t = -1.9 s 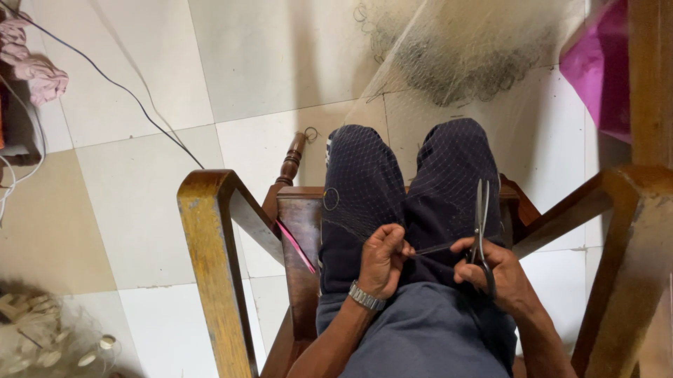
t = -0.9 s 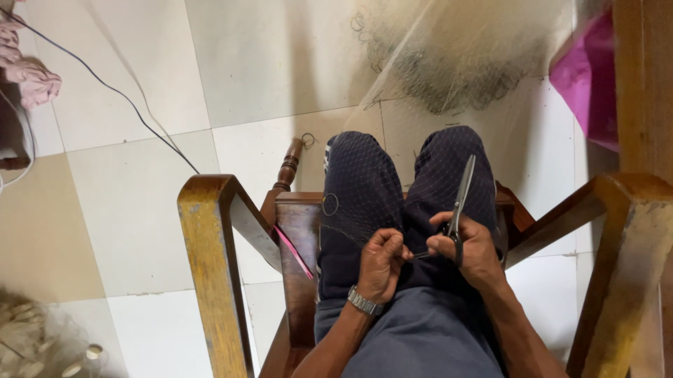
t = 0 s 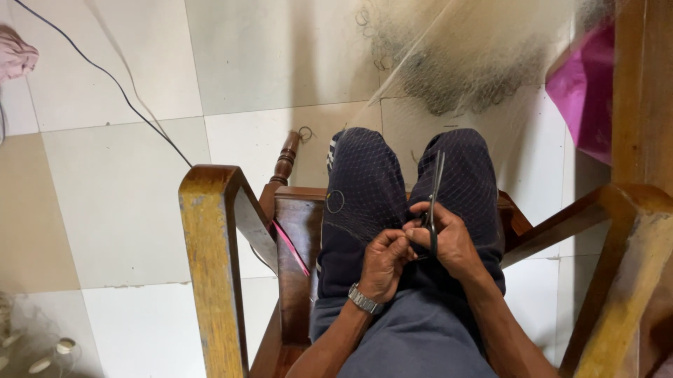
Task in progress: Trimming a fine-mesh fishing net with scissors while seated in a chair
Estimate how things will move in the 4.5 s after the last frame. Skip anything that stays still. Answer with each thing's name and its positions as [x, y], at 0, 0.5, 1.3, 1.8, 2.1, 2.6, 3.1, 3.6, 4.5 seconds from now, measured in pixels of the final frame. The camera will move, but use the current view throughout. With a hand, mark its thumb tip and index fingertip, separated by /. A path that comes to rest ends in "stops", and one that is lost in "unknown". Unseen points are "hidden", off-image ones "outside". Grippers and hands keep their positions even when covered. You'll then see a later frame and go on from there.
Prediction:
black-handled metal scissors: [433, 202] [446, 195] [432, 199] [434, 190] [428, 200] [444, 188] [434, 195] [428, 210] [440, 200]
fine-mesh fishing net with metal rings: [447, 108] [438, 110] [441, 121] [440, 124] [444, 126] [444, 130] [449, 131] [455, 134] [455, 137]
left hand: [406, 239]/[406, 236] [406, 241]/[406, 238] [414, 252]/[413, 247] [417, 252]/[414, 246] [421, 256]/[418, 250] [409, 252]/[407, 244] [413, 258]/[411, 254] [413, 263]/[411, 257] [410, 264]/[411, 253]
right hand: [405, 235]/[411, 210] [415, 222]/[424, 201] [408, 235]/[412, 210] [410, 226]/[415, 202] [407, 241]/[410, 216] [416, 225]/[423, 201] [411, 232]/[416, 207] [410, 249]/[410, 223] [415, 237]/[420, 210]

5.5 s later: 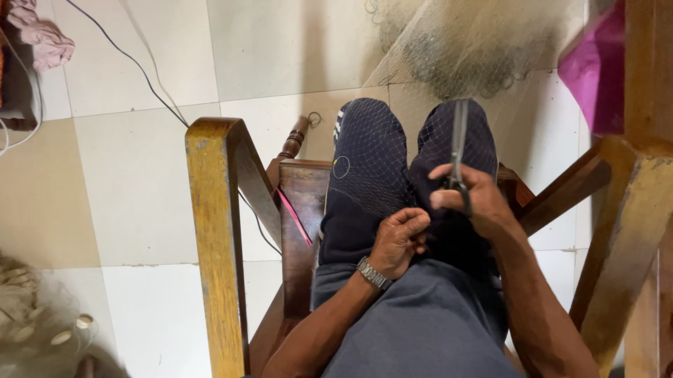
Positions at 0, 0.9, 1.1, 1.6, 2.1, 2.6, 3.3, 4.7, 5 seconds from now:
black-handled metal scissors: [457, 160] [456, 200] [512, 216] [494, 266] [462, 323] [479, 240] [496, 166] [309, 260] [306, 265]
fine-mesh fishing net with metal rings: [450, 94] [454, 89] [457, 90] [465, 88] [462, 80] [464, 72] [420, 43] [415, 69] [427, 68]
left hand: [428, 218]/[427, 216] [396, 211]/[407, 213] [395, 222]/[407, 223] [399, 242]/[407, 236] [342, 232]/[351, 228] [330, 204]/[337, 200] [327, 198]/[335, 195] [312, 231]/[334, 203] [341, 219]/[346, 210]
right hand: [434, 201]/[437, 174] [444, 228]/[455, 191] [473, 221]/[500, 191] [467, 251]/[460, 220] [445, 288]/[427, 248] [441, 267]/[446, 234] [496, 208]/[511, 196] [353, 265]/[368, 242] [360, 265]/[360, 233]

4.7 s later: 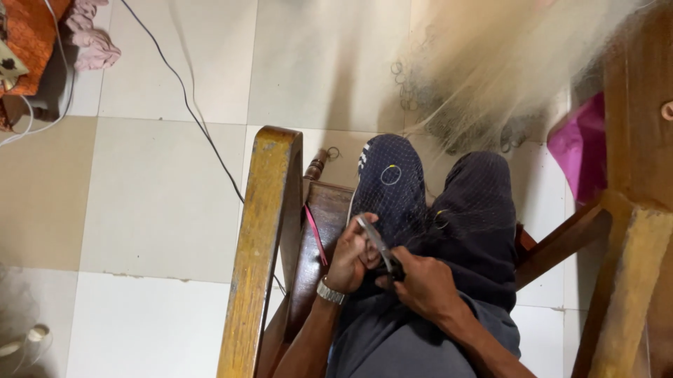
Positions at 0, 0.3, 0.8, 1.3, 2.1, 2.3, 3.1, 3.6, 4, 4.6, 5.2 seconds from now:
black-handled metal scissors: [383, 250] [373, 256] [617, 246] [643, 254] [653, 244] [621, 281] stops
fine-mesh fishing net with metal rings: [468, 113] [471, 116] [485, 115] [481, 115] [466, 116] [472, 113] [481, 122] [477, 127] [462, 127] stops
left hand: [360, 238]/[375, 219] [377, 236]/[382, 228] [363, 227]/[364, 220] [369, 226]/[368, 221] [349, 226]/[352, 225] [351, 228]/[355, 227] [355, 233]/[357, 232] [368, 237]/[362, 229] [359, 229]/[345, 217] [378, 239]/[382, 226] [374, 232]/[380, 228]
right hand: [380, 284]/[396, 262] [385, 285]/[388, 254] [578, 280]/[597, 253] [627, 286]/[637, 276] [576, 269]/[585, 253] [425, 240]/[418, 221] [400, 250]/[393, 252] [395, 250]/[388, 253] [384, 245]/[379, 250] [380, 245]/[375, 248] [386, 251]/[382, 253]

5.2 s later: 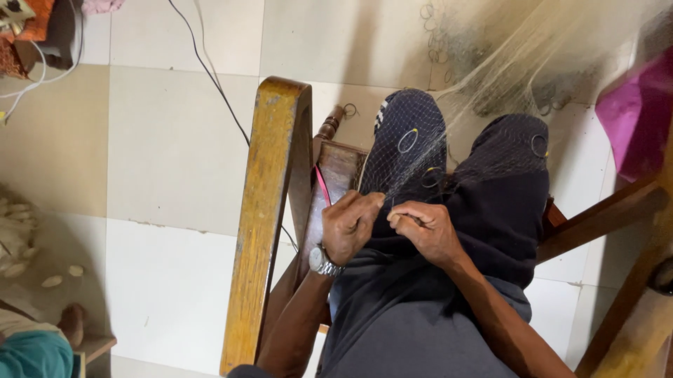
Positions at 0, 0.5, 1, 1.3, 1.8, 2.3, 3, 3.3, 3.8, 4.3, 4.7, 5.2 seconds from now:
fine-mesh fishing net with metal rings: [492, 84] [480, 81] [480, 82] [483, 82] [483, 81] [489, 81] [486, 80] [485, 81] [495, 83] [497, 84] [498, 84] [507, 86]
left hand: [379, 201]/[386, 197] [367, 207]/[378, 213] [362, 201]/[376, 200] [370, 210]/[380, 208] [371, 211]/[382, 214] [373, 214]/[382, 212] [369, 210]/[378, 206] [368, 209]/[379, 208] [376, 208]/[379, 201] [359, 195]/[355, 179] [397, 214]/[415, 206] [398, 219]/[395, 214]
right hand: [391, 221]/[387, 222] [388, 224]/[382, 227] [388, 220]/[382, 223] [390, 217]/[383, 218] [405, 202]/[400, 192] [392, 197]/[387, 182] [399, 203]/[395, 200] [400, 214]/[398, 213] [406, 220]/[402, 220] [409, 217]/[404, 218] [413, 224]/[409, 223] [422, 232]/[417, 230]

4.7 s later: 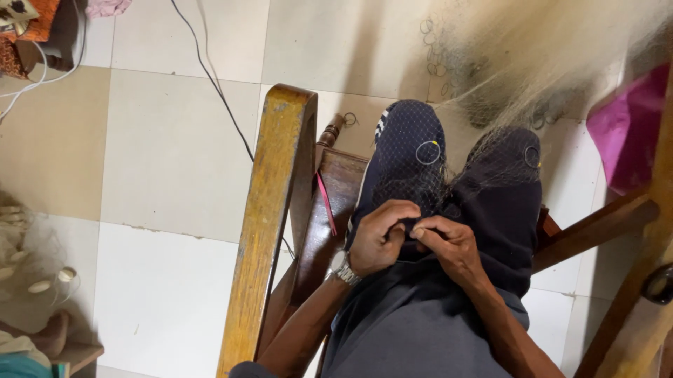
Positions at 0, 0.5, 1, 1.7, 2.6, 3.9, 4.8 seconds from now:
black-handled metal scissors: [661, 279] [661, 279] [661, 279] [661, 279] [661, 279] outside [666, 299]
fine-mesh fishing net with metal rings: [500, 98] [507, 100] [517, 97] [520, 97] [525, 93] [550, 81] [513, 96]
left hand: [402, 221]/[419, 213] [401, 227]/[397, 222] [428, 216]/[430, 219] [403, 207]/[417, 222] [416, 224]/[420, 223] [420, 233]/[406, 226] [415, 238]/[404, 227]
right hand: [416, 231]/[412, 230] [425, 239]/[420, 237] [437, 246]/[434, 246] [427, 245]/[425, 244] [418, 243]/[417, 243] outside [622, 315]/[629, 267]

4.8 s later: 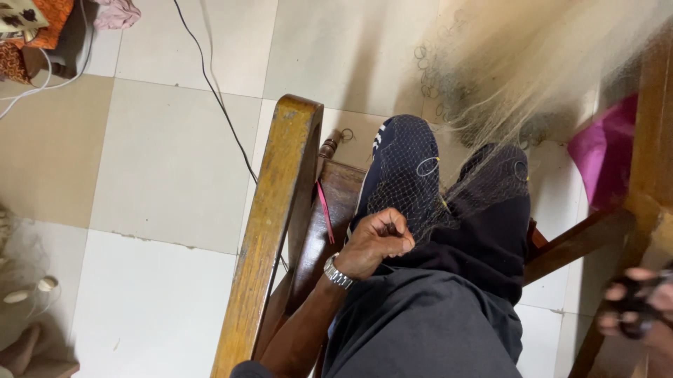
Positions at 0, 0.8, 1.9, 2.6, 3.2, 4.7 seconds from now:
black-handled metal scissors: [641, 301] [444, 271] [426, 273] [420, 265] [444, 291] [446, 204]
fine-mesh fishing net with metal rings: [500, 116] [479, 122] [472, 119] [469, 118] [472, 117] [484, 115]
left hand: [411, 245]/[401, 235] [399, 244]/[387, 235] [396, 248]/[399, 216] [398, 249]/[403, 216] [398, 249]/[404, 215] [394, 241]/[403, 207]
right hand: [604, 321]/[607, 276] [454, 310]/[444, 288] [450, 312]/[423, 280] [445, 301]/[415, 273] [473, 331]/[436, 292] [416, 234]/[433, 205]

